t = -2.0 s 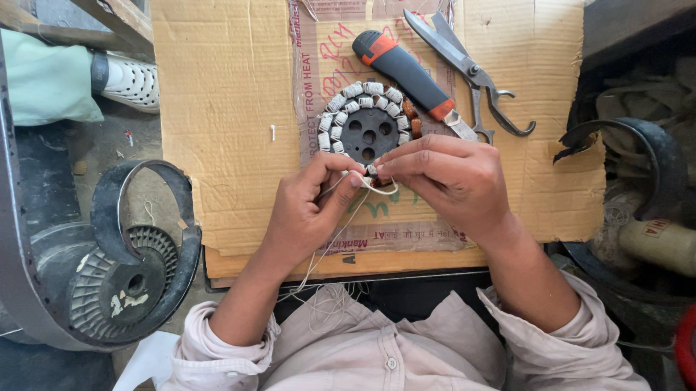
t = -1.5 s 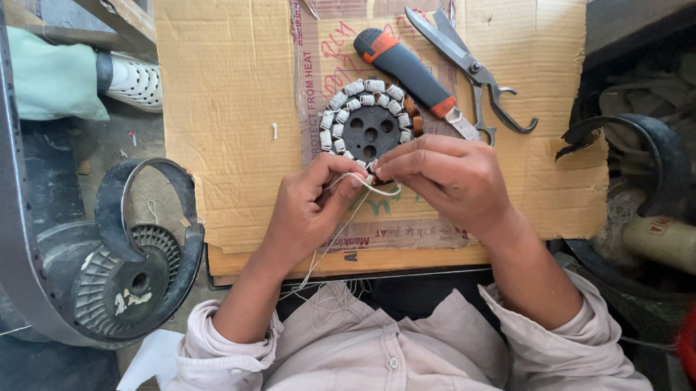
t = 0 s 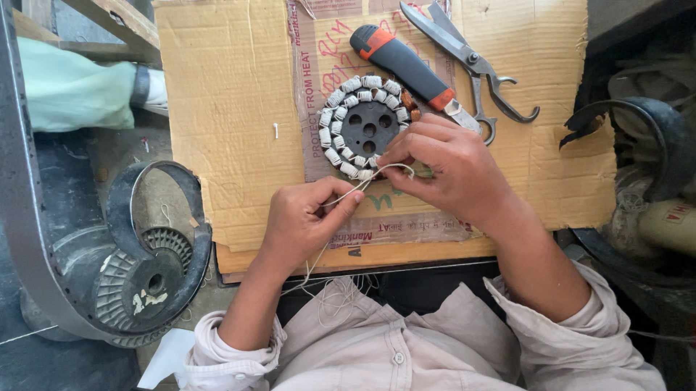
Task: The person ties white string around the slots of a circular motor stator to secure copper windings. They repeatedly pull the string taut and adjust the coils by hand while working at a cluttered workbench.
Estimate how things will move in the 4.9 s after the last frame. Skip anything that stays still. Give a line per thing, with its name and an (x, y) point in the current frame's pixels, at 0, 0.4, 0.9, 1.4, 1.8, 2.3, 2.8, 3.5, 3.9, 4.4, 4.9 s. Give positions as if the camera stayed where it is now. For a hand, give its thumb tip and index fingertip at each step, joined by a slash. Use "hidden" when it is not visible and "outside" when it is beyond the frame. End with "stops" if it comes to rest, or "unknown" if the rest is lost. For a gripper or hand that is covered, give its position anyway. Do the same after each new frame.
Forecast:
left hand: (359, 196)/(353, 196) (358, 192)/(353, 194) (356, 192)/(349, 194) (354, 193)/(348, 195) (353, 192)/(345, 196) (354, 193)/(345, 196) (355, 195)/(345, 198) (350, 193)/(342, 197) (349, 194)/(338, 198) (349, 194)/(337, 198) (350, 194)/(344, 195)
right hand: (384, 171)/(390, 163) (385, 172)/(384, 162) (386, 170)/(382, 161) (389, 168)/(384, 166) (387, 175)/(385, 166) (377, 175)/(368, 171) (382, 175)/(359, 168) (377, 160)/(374, 153) (378, 169)/(374, 143) (367, 203)/(380, 195) (388, 211)/(392, 208)

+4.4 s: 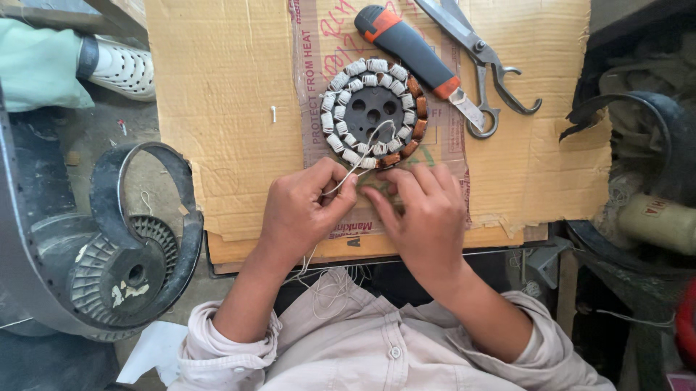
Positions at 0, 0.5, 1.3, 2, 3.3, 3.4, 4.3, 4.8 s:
white string: (350, 174) (355, 175) (336, 247) (376, 271) (405, 210) (407, 211) (394, 246) (385, 249)
left hand: (354, 181)/(342, 185) (356, 181)/(350, 182) (438, 150)/(433, 146) (424, 192)/(422, 181) (389, 237)/(381, 191) (386, 240)/(370, 191) (404, 288)/(400, 272) (319, 298)/(339, 282)
right hand: (372, 191)/(386, 182) (395, 197)/(400, 194) (393, 213)/(404, 207) (390, 223)/(398, 210) (526, 340)/(529, 330) (527, 353)/(525, 342) (436, 358)/(426, 336) outside

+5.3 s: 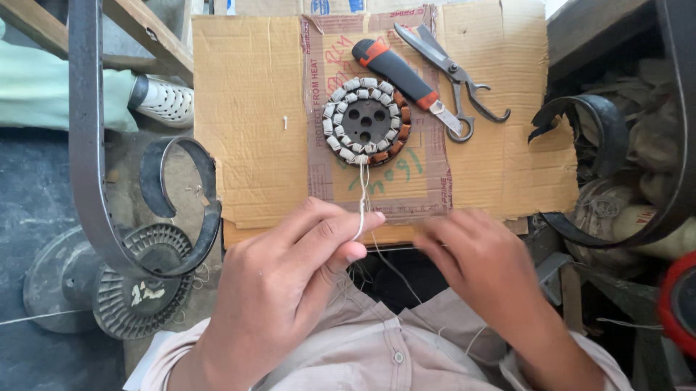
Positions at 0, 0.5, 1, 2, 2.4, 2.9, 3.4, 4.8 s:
white string: (363, 217) (390, 233) (383, 224) (376, 214) (376, 208) (370, 204) (365, 189) (371, 221)
left hand: (355, 249)/(370, 214) (412, 168)/(427, 147) (401, 148)/(388, 147) (368, 157)/(395, 143) (372, 160)/(381, 133) (365, 157)/(379, 141) (366, 165)/(387, 144) (413, 152)/(421, 158)
right hand: (426, 249)/(435, 236) (394, 199)/(406, 195) (430, 298)/(429, 288) (414, 207)/(428, 195) (380, 154)/(391, 148) (388, 152)/(393, 144) (367, 189)/(376, 179) (385, 231)/(392, 226)

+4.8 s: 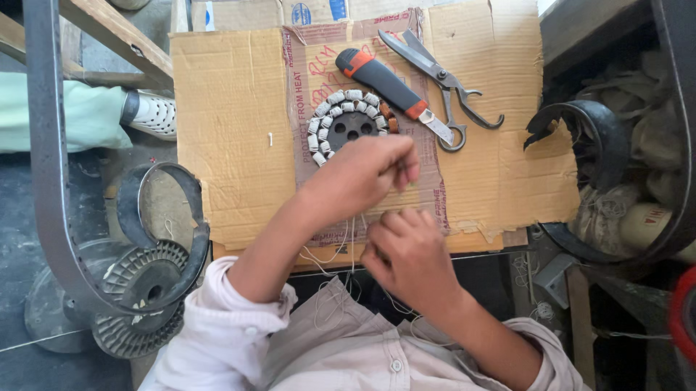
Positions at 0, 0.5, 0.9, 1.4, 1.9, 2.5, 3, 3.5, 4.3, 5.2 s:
white string: (353, 239) (361, 222) (358, 226) (377, 198) (363, 194) (361, 200) (349, 199) (341, 216) (356, 226) (345, 230)
left hand: (394, 166)/(403, 172) (341, 276)/(308, 222) (349, 252)/(348, 239) (364, 211)/(368, 191) (352, 210)/(356, 187) (356, 212)/(354, 189) (347, 212)/(346, 187) (330, 192)/(338, 180) (335, 195)/(342, 181) (354, 187)/(360, 167)
right hand: (369, 248)/(376, 242) (407, 303)/(419, 292) (365, 219)/(376, 218) (363, 216)/(378, 201) (358, 212)/(372, 192) (358, 250)/(364, 237) (358, 235)/(370, 229) (345, 208)/(358, 192) (353, 204)/(359, 188) (348, 215)/(360, 205)

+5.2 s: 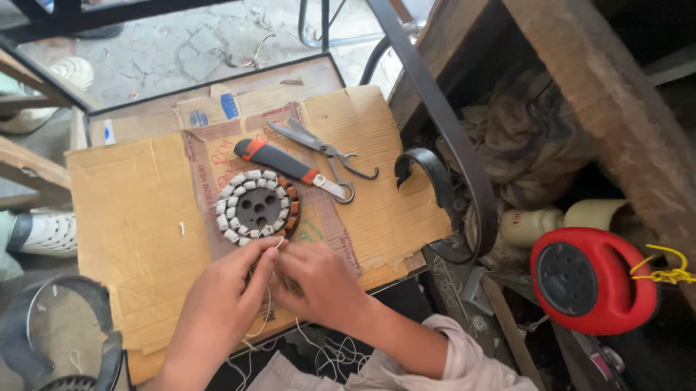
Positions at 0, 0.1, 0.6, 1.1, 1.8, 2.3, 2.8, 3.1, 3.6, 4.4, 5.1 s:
white string: (272, 299) (281, 282) (288, 297) (288, 307) (277, 294) (294, 332) (277, 295) (281, 296) (268, 291) (284, 300) (266, 298)
left hand: (271, 255)/(277, 237) (273, 256)/(275, 242) (269, 260)/(274, 243) (271, 260)/(273, 246) (257, 249)/(268, 244) (287, 286)/(286, 273) (258, 278)/(266, 250) (264, 255)/(272, 232) (243, 219)/(270, 204) (276, 255)/(271, 240) (270, 253)/(264, 244)
right hand: (275, 283)/(284, 271) (301, 331)/(313, 321) (277, 275)/(284, 254) outside (296, 303)/(303, 290) outside/(334, 385) (288, 315)/(297, 308) (293, 308)/(309, 293) (296, 377)/(312, 357) (292, 282)/(302, 275) (270, 309)/(275, 299)

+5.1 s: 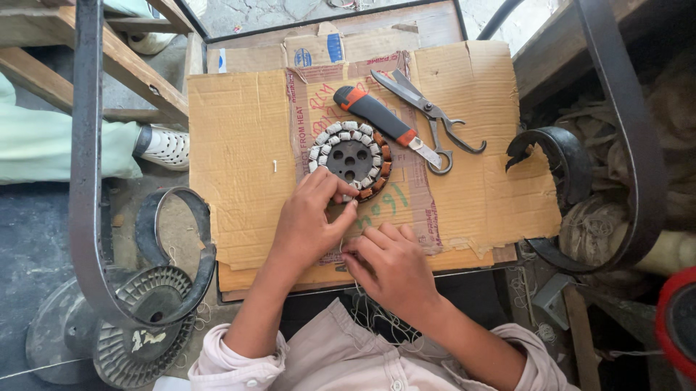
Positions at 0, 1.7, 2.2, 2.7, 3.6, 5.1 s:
white string: (343, 248) (369, 308) (353, 300) (350, 246) (373, 270) (356, 253)
right hand: (345, 259)/(351, 251) (352, 270)/(366, 271) (349, 268)/(361, 267) (353, 275)/(365, 273) (489, 354)/(494, 338) (409, 216)/(402, 203)

